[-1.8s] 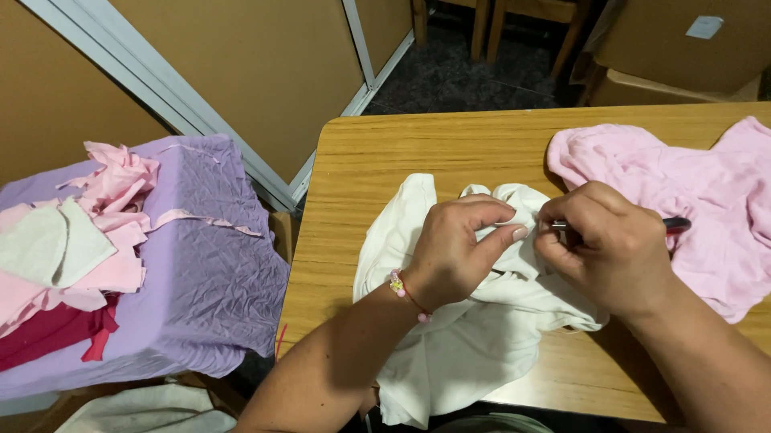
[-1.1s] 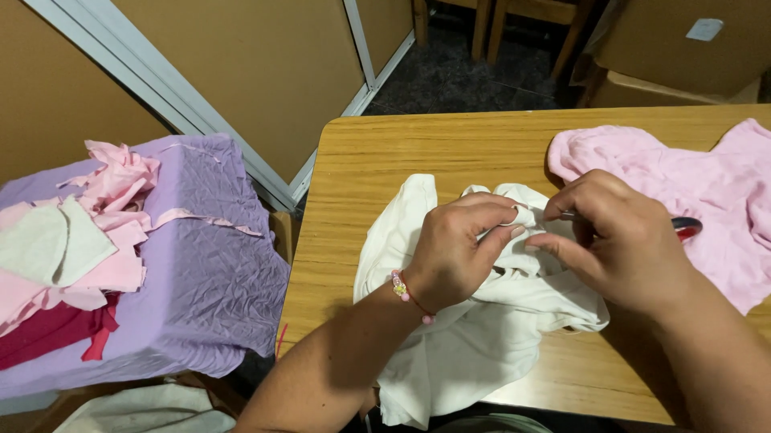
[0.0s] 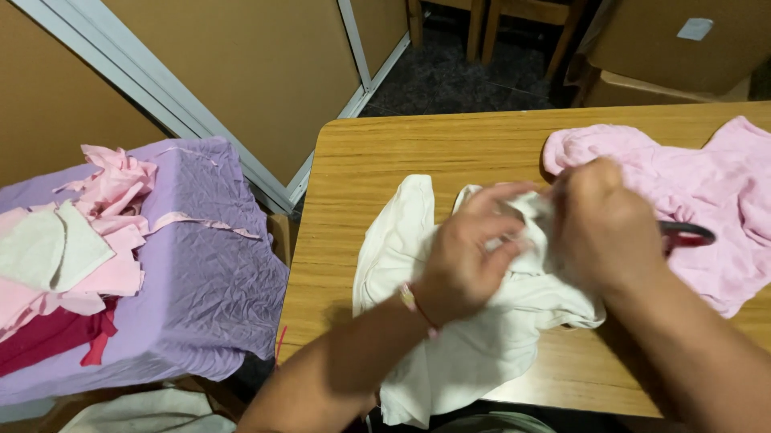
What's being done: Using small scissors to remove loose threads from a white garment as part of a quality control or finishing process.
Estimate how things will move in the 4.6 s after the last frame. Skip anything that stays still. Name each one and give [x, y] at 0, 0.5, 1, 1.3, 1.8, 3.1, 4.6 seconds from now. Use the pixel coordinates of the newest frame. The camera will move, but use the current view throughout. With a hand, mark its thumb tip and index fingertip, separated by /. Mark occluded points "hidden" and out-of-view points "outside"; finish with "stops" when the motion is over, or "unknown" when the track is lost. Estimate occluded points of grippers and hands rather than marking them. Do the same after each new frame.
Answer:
black and red scissors: [667, 232] [682, 227] [656, 232] [658, 229] [689, 263] [676, 246] hidden
left hand: [520, 235]/[521, 239] [501, 213]/[504, 204] [506, 217]/[505, 219] [513, 222]/[513, 224] [497, 210]/[503, 208] [495, 215]/[505, 213] [511, 236]/[517, 227]
right hand: [553, 195]/[573, 193] [553, 202]/[556, 180] [518, 232]/[537, 216] [532, 223]/[544, 220] [562, 195]/[555, 157] [529, 236]/[541, 235] [540, 243]/[549, 229]

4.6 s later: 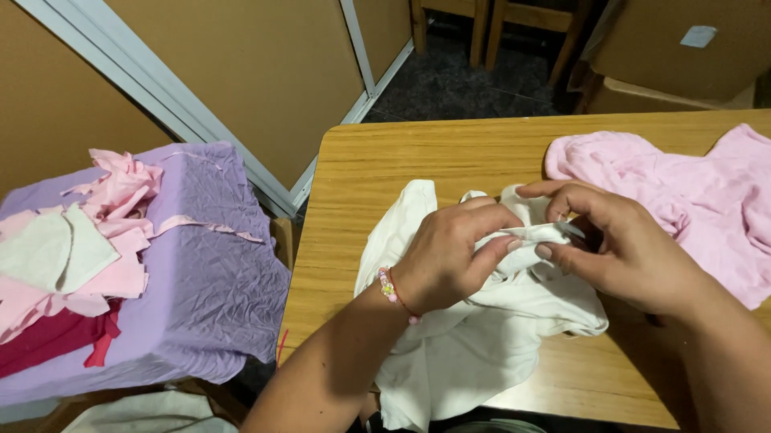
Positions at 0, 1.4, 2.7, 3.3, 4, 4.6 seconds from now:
right hand: [543, 248]/[551, 234] [548, 219]/[544, 209] [540, 231]/[542, 223] [540, 231]/[554, 228] [531, 241]/[545, 235] [532, 242]/[546, 234]

